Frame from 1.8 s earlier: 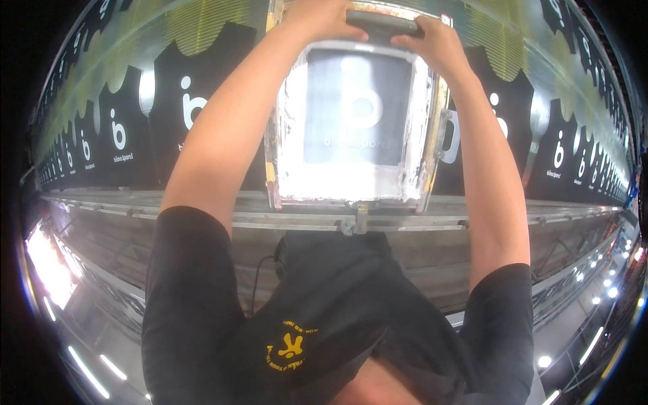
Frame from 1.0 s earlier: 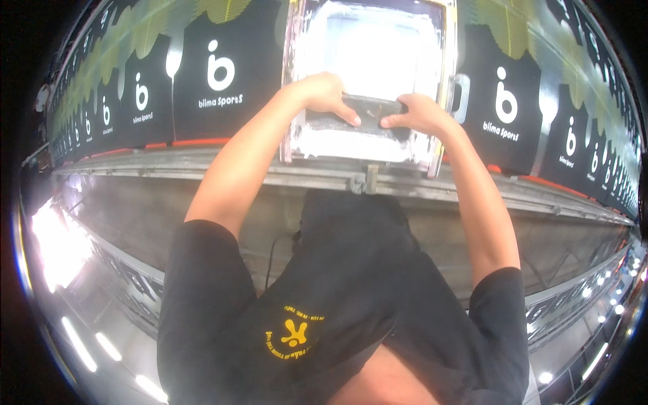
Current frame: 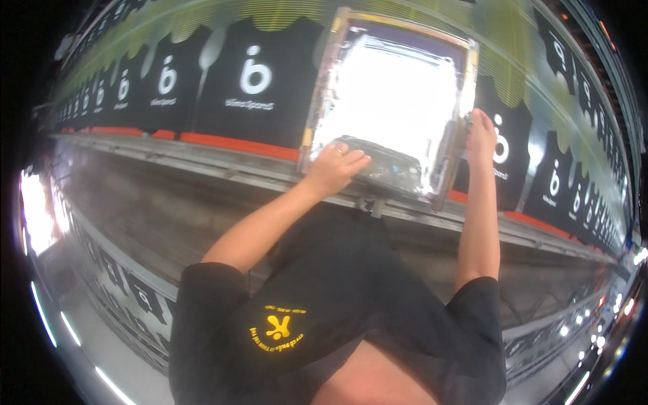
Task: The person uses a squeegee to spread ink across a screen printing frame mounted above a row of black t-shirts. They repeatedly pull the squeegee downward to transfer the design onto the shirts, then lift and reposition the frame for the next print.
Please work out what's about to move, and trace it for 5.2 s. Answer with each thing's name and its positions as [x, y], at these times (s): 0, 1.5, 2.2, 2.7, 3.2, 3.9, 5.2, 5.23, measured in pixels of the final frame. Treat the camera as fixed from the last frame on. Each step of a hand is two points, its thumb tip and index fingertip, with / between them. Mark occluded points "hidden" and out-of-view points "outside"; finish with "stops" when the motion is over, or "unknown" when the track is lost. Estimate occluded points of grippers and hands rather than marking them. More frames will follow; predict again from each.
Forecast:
dark squeegee: [377, 165] [275, 22] [234, 148] [270, 37] [252, 97] [263, 75] [263, 56] [259, 63]
screen printing frame: [390, 109] [259, 80] [259, 80] [259, 80] [259, 80] [259, 80] [272, 92] [270, 87]
left hand: [349, 168]/[368, 154] [259, 33]/[253, 26] [213, 156]/[220, 137] [256, 47]/[249, 35] [244, 103]/[229, 94] [251, 84]/[239, 75] [247, 61]/[252, 51] [243, 70]/[249, 59]
right hand: [477, 110]/[475, 110] [277, 29]/[294, 18] [251, 160]/[251, 155] [276, 44]/[296, 34] [265, 102]/[278, 92] [274, 83]/[289, 76] [341, 70]/[351, 76] [342, 67]/[352, 72]

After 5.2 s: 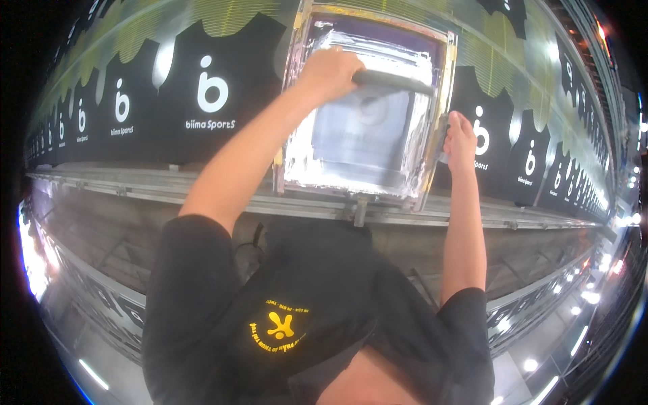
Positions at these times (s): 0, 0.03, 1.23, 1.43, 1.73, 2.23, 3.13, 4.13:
dark squeegee: [377, 79] [373, 87] [206, 68] [219, 23] [219, 16] [210, 147] [222, 25] [210, 95]
screen printing frame: [367, 111] [366, 107] [230, 89] [231, 91] [203, 92] stops
left hand: [355, 79]/[360, 68] [350, 90]/[357, 78] [193, 77]/[191, 68] [209, 31]/[205, 22] [208, 30]/[200, 24] [194, 152]/[192, 141] [202, 38]/[199, 28] [202, 105]/[189, 94]
right hand: [453, 110]/[450, 110] [455, 108]/[453, 108] [296, 80]/[309, 77] [302, 76]/[320, 76] [227, 20]/[242, 2] [233, 158]/[230, 147] [236, 32]/[250, 11] [222, 103]/[239, 92]

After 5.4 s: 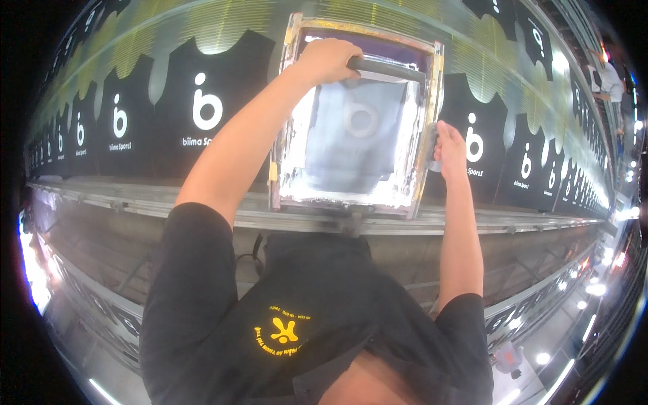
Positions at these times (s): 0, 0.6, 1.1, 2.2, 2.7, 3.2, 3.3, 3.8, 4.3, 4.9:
dark squeegee: [373, 67] [313, 192] [198, 182] [206, 102] [198, 202] [214, 36] [212, 49] [204, 107] [207, 114] [214, 157]
screen printing frame: [357, 122] [326, 120] [208, 107] [207, 114] stops
left hand: [358, 76]/[359, 58] [293, 199]/[304, 180] [182, 195]/[188, 176] [195, 111]/[186, 104] [180, 209]/[180, 195] [199, 50]/[194, 41] [198, 60]/[192, 49] [191, 117]/[183, 109] [196, 125]/[186, 116] [206, 169]/[202, 152]
right hand: [440, 124]/[437, 126] [431, 106]/[429, 105] [292, 97]/[302, 95] [214, 109]/[230, 99] [218, 219]/[213, 205] [223, 46]/[248, 27] [222, 54]/[238, 41] [211, 117]/[232, 100] [216, 123]/[232, 112] [222, 160]/[244, 149]

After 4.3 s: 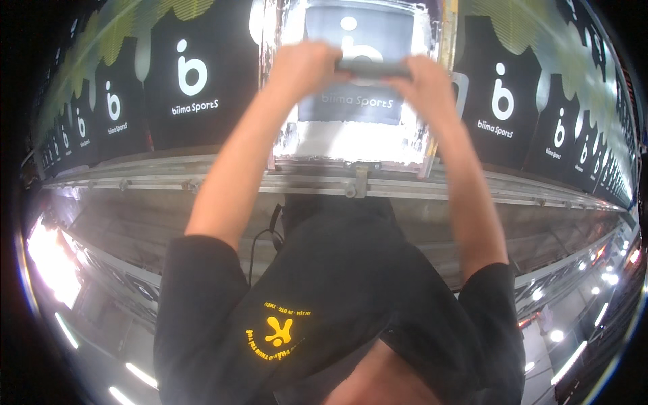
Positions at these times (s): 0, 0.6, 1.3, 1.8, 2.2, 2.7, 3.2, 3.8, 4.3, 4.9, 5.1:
dark squeegee: [369, 68] [370, 120] outside [342, 151] [230, 141] [179, 57] [181, 11] [193, 150] [182, 54] [186, 104] [186, 81]
screen printing frame: [357, 71] [357, 71] [364, 63] [349, 68] [236, 60] [218, 69] [191, 80] stops
left hand: [350, 79]/[328, 66] [361, 133]/[344, 111] [357, 8]/outside [311, 158]/[324, 143] [209, 149]/[210, 132] [167, 69]/[165, 60] [171, 25]/[164, 21] [178, 161]/[174, 150] [174, 74]/[167, 57] [179, 113]/[166, 108] [178, 99]/[172, 86]
right hand: [383, 82]/[404, 73] [389, 125]/[407, 114] [462, 70]/[459, 73] [475, 49]/[474, 49] [341, 38]/[348, 40] [268, 50]/[288, 47] [187, 11]/outside [219, 162]/[208, 149] [192, 63]/[212, 40] [194, 111]/[208, 97] [192, 90]/[213, 74]

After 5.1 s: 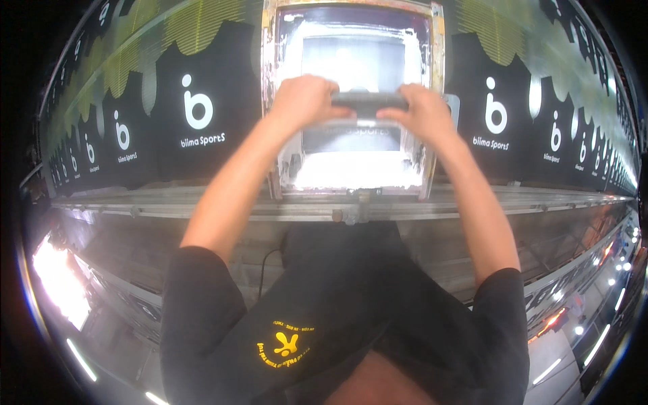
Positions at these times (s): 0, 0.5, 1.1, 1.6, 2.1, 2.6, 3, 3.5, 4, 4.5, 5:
dark squeegee: [364, 102] [367, 90] [344, 148] [359, 30] [353, 157] [263, 182] [194, 172] [193, 47] [201, 115] [204, 204] [190, 46]
screen printing frame: [353, 101] [353, 101] [353, 101] [353, 101] [358, 99] [262, 98] [209, 108] [210, 115] stops
left hand: [351, 119]/[328, 102] [352, 102]/[326, 88] [338, 165]/[318, 142] [353, 41]/[338, 20] [321, 160]/[337, 142] [239, 186]/[245, 168] [180, 179]/[183, 162] [181, 62]/[179, 53] [191, 126]/[182, 118] [194, 212]/[190, 200] [180, 57]/[174, 43]
right hand: [380, 115]/[403, 104] [381, 101]/[404, 94] [360, 156]/[379, 143] [467, 96]/[464, 101] [461, 81]/[457, 84] [363, 71]/[368, 71] [277, 88]/[291, 86] [256, 65]/[278, 55] [213, 120]/[220, 111] [225, 214]/[218, 200] [199, 50]/[220, 32]

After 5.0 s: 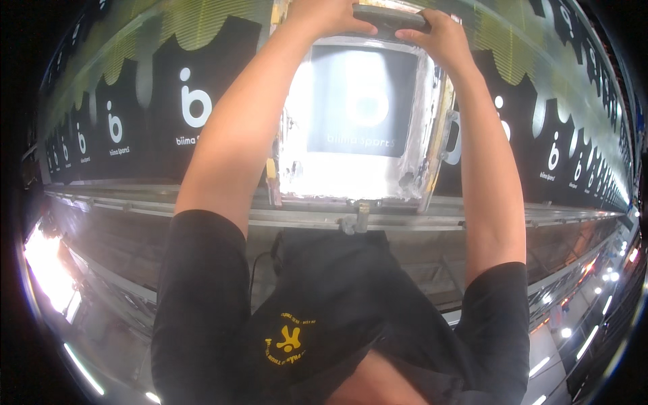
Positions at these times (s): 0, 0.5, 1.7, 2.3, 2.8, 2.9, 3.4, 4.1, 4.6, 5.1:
dark squeegee: [381, 20] [365, 133] [369, 167] [369, 37] [347, 188] [342, 191] [213, 179] [190, 43] [198, 112] [200, 204]
screen printing frame: [362, 105] [362, 105] [362, 105] [363, 100] [357, 107] [349, 107] [214, 106] [197, 115] stops
left hand: [372, 28]/[351, 4] [353, 146]/[327, 128] [364, 178]/[344, 153] [363, 45]/[348, 30] [321, 195]/[333, 181] [313, 198]/[324, 184] [197, 189]/[195, 175] [179, 52]/[174, 41] [185, 122]/[175, 115] [186, 207]/[182, 197]
right hand: [398, 33]/[418, 26] [382, 146]/[405, 132] [390, 172]/[409, 161] [457, 109]/[455, 113] [473, 93]/[471, 93] [474, 93]/[471, 91] [300, 87]/[308, 83] [249, 56]/[272, 45] [212, 114]/[218, 103] [223, 213]/[218, 201]

